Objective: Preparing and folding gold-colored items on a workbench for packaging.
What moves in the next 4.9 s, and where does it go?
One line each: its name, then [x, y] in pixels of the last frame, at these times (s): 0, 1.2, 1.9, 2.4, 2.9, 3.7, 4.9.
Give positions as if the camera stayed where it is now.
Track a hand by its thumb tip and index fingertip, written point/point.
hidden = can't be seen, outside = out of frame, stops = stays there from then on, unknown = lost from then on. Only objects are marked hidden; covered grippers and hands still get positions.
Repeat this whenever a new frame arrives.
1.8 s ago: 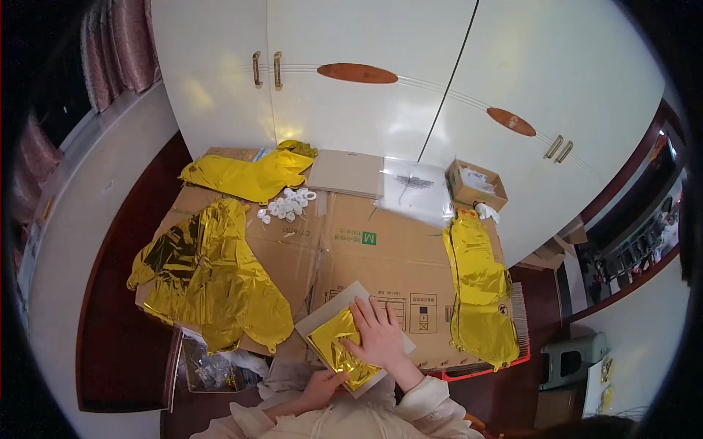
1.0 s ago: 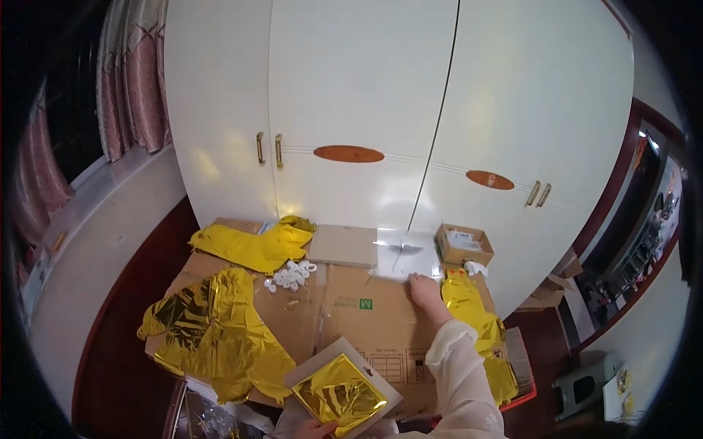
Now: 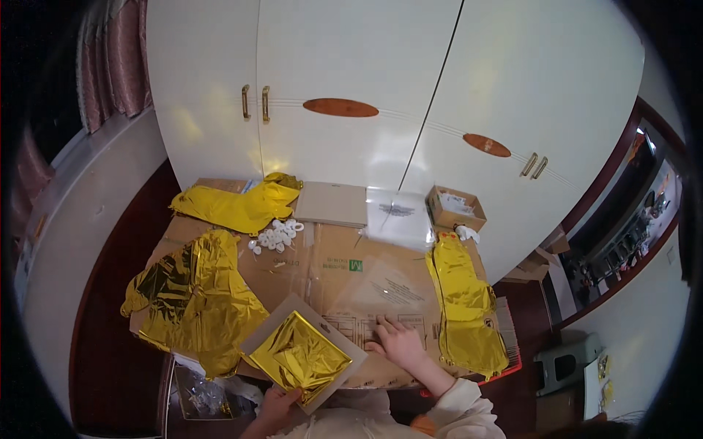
folded gold foil balloon on cardboard backing card: [301, 354] [351, 372] [342, 364] [339, 366] [342, 367] [340, 356] [332, 363]
clear plastic bag with warning text: [387, 296] [392, 302] [390, 314] [388, 316] [378, 319] [370, 315] [336, 352]
left hand: [298, 387]/[303, 388] [336, 401]/[336, 408] [332, 392]/[337, 396] [334, 397]/[337, 402] [340, 397]/[345, 401] [339, 389]/[345, 390] [326, 400]/[331, 403]
right hand: [374, 339]/[380, 325] [388, 328]/[388, 326] [380, 340]/[376, 335] [378, 347]/[377, 340] [371, 345]/[376, 343] [372, 342]/[373, 341] [331, 388]/[327, 379]

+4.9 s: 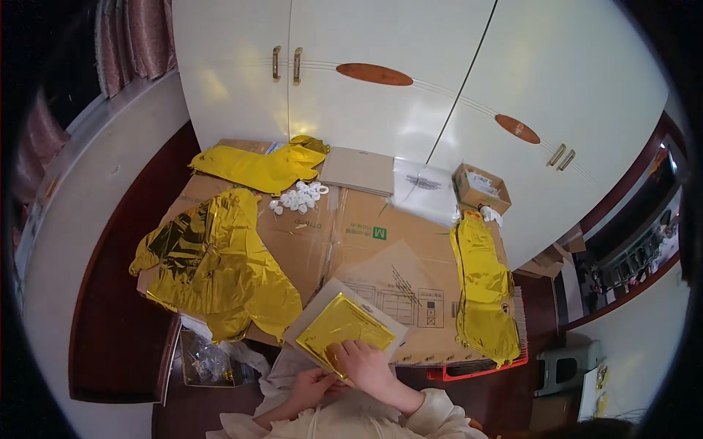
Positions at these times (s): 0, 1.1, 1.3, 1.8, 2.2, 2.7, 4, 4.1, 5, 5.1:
folded gold foil balloon on cardboard backing card: [345, 334] [360, 314] [360, 313] [361, 319] [363, 316] [364, 316] [361, 310] stops
clear plastic bag with warning text: [354, 320] [361, 312] [362, 311] [362, 317] [364, 313] [364, 313] [362, 306] stops
left hand: [335, 373]/[340, 377] [333, 360]/[337, 364] [333, 359]/[337, 363] [312, 346]/[317, 337] [341, 346]/[342, 333] [319, 323]/[320, 313] [339, 347]/[341, 340] [343, 353]/[344, 343] [365, 363]/[356, 335] [357, 370]/[353, 343]
right hand: [342, 360]/[339, 350] [350, 357]/[347, 344] [350, 355]/[351, 343] [348, 395]/[345, 388] [365, 347]/[371, 322] [363, 357]/[367, 333] [371, 339]/[372, 333] [373, 335]/[375, 330] [366, 342]/[368, 333] [364, 345]/[367, 334]

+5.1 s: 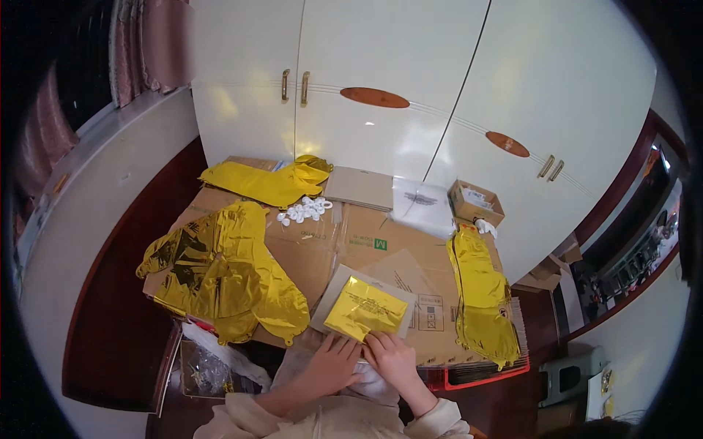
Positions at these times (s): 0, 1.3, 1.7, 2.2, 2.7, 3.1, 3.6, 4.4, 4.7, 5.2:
thin clear straw: hidden hidden hidden [307, 350] [319, 315] [329, 310] hidden hidden hidden hidden
left hand: [361, 374]/[357, 347] [334, 218]/[329, 217] [322, 225]/[316, 223] [298, 365]/[293, 360] [319, 340]/[312, 339] [319, 342]/[324, 332] [325, 353]/[335, 343] [329, 354]/[336, 343] [333, 350]/[334, 341] [339, 342]/[338, 333]
right hand: [368, 348]/[371, 337] [333, 325]/[346, 295] [333, 322]/[349, 292] [338, 322]/[351, 294] [334, 328]/[343, 298] [333, 331]/[338, 300] [347, 343]/[347, 307] [349, 350]/[347, 338] stops

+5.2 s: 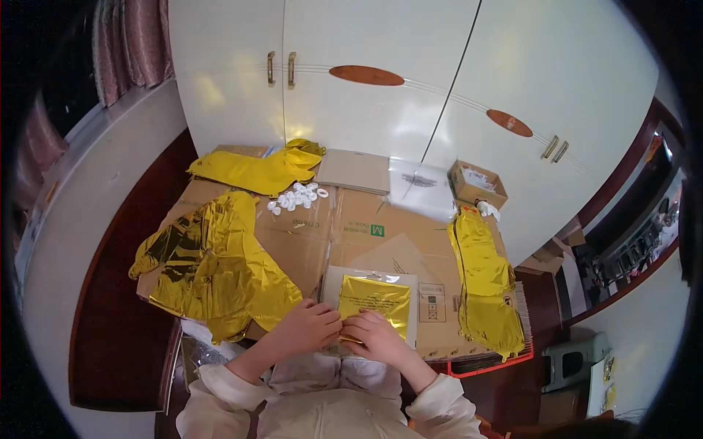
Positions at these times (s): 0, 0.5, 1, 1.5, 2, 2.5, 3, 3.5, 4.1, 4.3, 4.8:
folded gold foil balloon on cardboard backing card: [372, 308] [373, 312] [373, 310] [372, 310] [373, 310] [376, 319] stops
clear plastic bag with warning text: [372, 306] [373, 311] [373, 309] [372, 308] [373, 309] [376, 318] stops
thin adhesive liner strip: hidden hidden hidden [361, 350] [365, 355] [467, 370] hidden hidden hidden hidden hidden
left hand: [335, 337]/[335, 328] [319, 336]/[335, 324] [317, 341]/[337, 326] [320, 342]/[334, 326] [320, 342]/[334, 328] [322, 365]/[336, 337] [324, 356]/[332, 346] [326, 361]/[330, 353] [326, 354]/[323, 353] [326, 351]/[322, 353] [324, 339]/[323, 334]
right hand: [349, 344]/[344, 331] [329, 360]/[326, 351] [328, 359]/[330, 353] [326, 357]/[330, 351] [343, 371]/[348, 368] [513, 360]/[508, 365] [411, 387]/[417, 360] [400, 368]/[410, 360] [405, 361]/[410, 365] [404, 359]/[408, 365] [406, 365]/[404, 351]

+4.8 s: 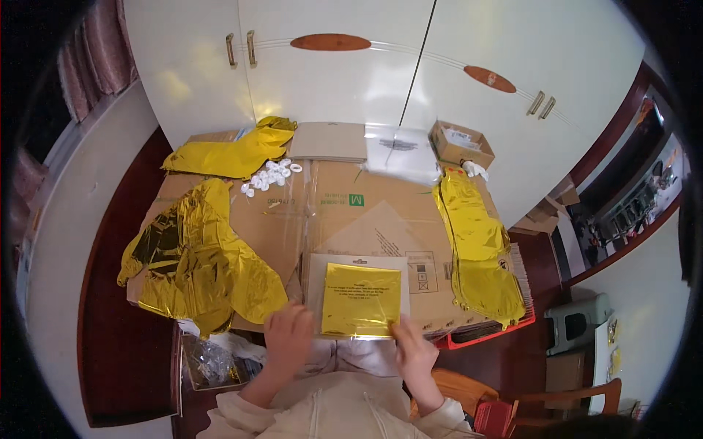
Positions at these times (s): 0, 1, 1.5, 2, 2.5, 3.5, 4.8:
left hand: [311, 321]/[308, 316] [321, 314]/[298, 277] [315, 307]/[295, 270] [315, 298]/[284, 264] [309, 292]/[306, 281] [316, 301]/[313, 281] [309, 279]/[306, 270]
right hand: [401, 341]/[397, 327] [404, 331]/[401, 328] [403, 317]/[402, 317] [399, 315]/[397, 313] [404, 306]/[404, 305] [406, 300]/[406, 284] [402, 292]/[395, 282]

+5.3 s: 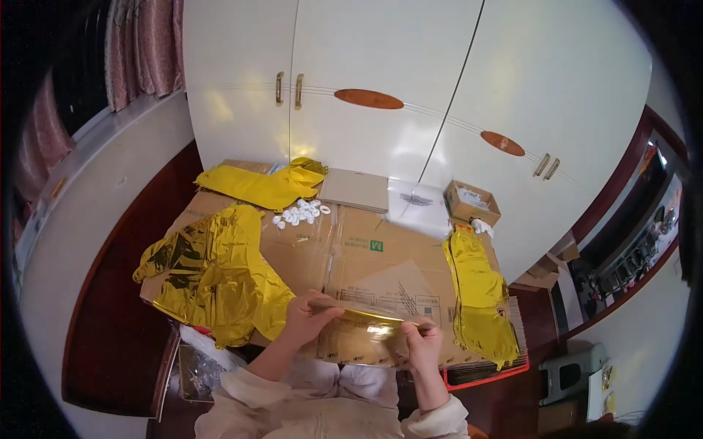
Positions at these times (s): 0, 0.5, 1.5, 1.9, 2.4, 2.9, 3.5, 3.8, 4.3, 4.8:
folded gold foil balloon on cardboard backing card: [370, 324] [375, 342] [523, 377] [522, 359] [512, 350] [502, 358] hidden hidden hidden hidden
clear plastic bag with warning text: [370, 324] [375, 340] [523, 377] [522, 359] [512, 350] [502, 358] hidden hidden hidden hidden
left hand: [340, 312]/[338, 304] [341, 305]/[345, 307] [397, 407]/[421, 399] [386, 398]/[404, 387] [391, 387]/[404, 374] [396, 382]/[404, 369] [401, 392]/[404, 382] [408, 408]/[410, 402] [249, 370]/[251, 371] [204, 367]/[193, 360]
right hand: [401, 324]/[404, 320] [427, 323]/[418, 335] [519, 379]/[520, 373] [530, 349]/[529, 352] [510, 347]/[513, 351] [510, 359]/[517, 361] [504, 361]/[505, 366] [408, 409]/[409, 413] [336, 408]/[328, 393] [349, 376]/[362, 333]

